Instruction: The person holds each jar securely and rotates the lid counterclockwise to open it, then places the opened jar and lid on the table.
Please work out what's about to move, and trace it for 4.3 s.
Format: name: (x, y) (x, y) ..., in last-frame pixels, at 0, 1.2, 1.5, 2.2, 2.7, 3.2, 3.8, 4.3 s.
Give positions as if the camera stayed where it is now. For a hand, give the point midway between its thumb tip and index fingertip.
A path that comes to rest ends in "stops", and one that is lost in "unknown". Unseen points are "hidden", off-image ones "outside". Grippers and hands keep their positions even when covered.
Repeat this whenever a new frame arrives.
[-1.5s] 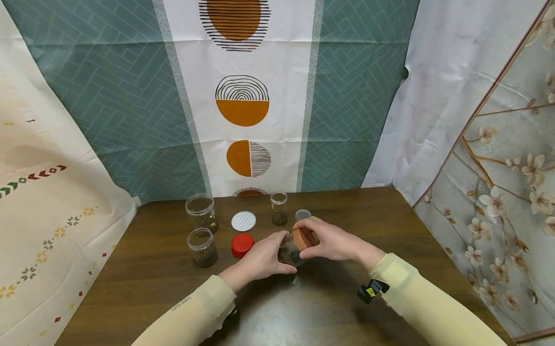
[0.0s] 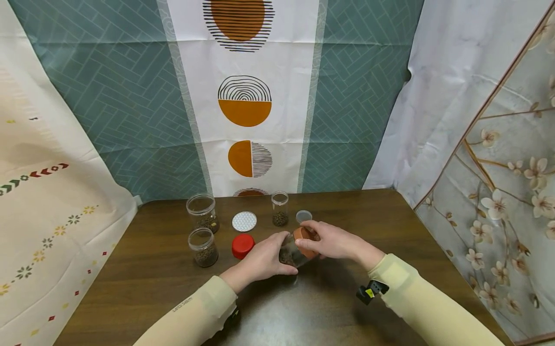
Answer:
right hand: (297, 234) (299, 245) (297, 243) (297, 236) (298, 241) (300, 245) (299, 232) (297, 236)

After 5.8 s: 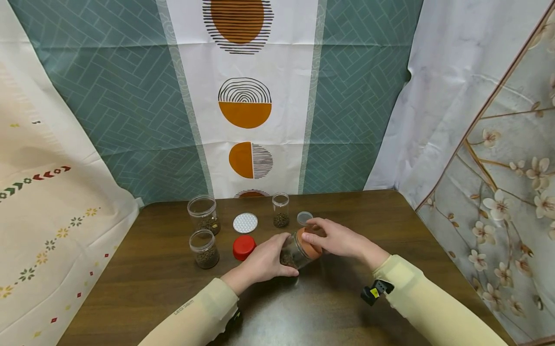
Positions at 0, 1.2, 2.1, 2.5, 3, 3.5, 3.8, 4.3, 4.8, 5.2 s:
clear jar with dark contents: (293, 252) (292, 252) (292, 251) (293, 251) (293, 251) (293, 251) (293, 251) (292, 247) (287, 236) (285, 234)
orange lid: (309, 242) (307, 240) (307, 242) (308, 240) (308, 238) (309, 239) (308, 239) (315, 231) (321, 224) (320, 225)
left hand: (292, 256) (293, 256) (293, 256) (292, 256) (292, 256) (293, 256) (293, 256) (290, 253) (285, 240) (283, 236)
right hand: (301, 230) (299, 241) (299, 247) (298, 233) (298, 236) (299, 239) (300, 241) (305, 232) (312, 225) (312, 227)

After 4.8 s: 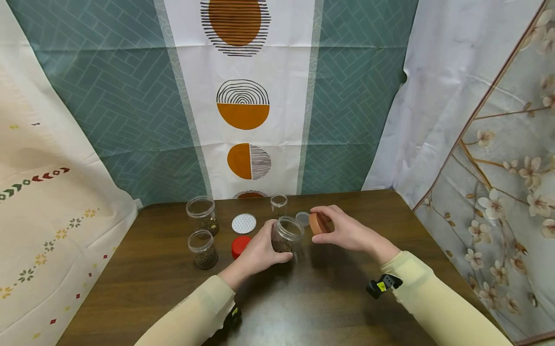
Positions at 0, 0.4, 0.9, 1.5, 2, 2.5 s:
orange lid: (319, 224) (318, 225) (313, 231) (311, 234) (308, 236) (307, 239)
right hand: (310, 225) (310, 227) (307, 231) (304, 235) (302, 237) (300, 240)

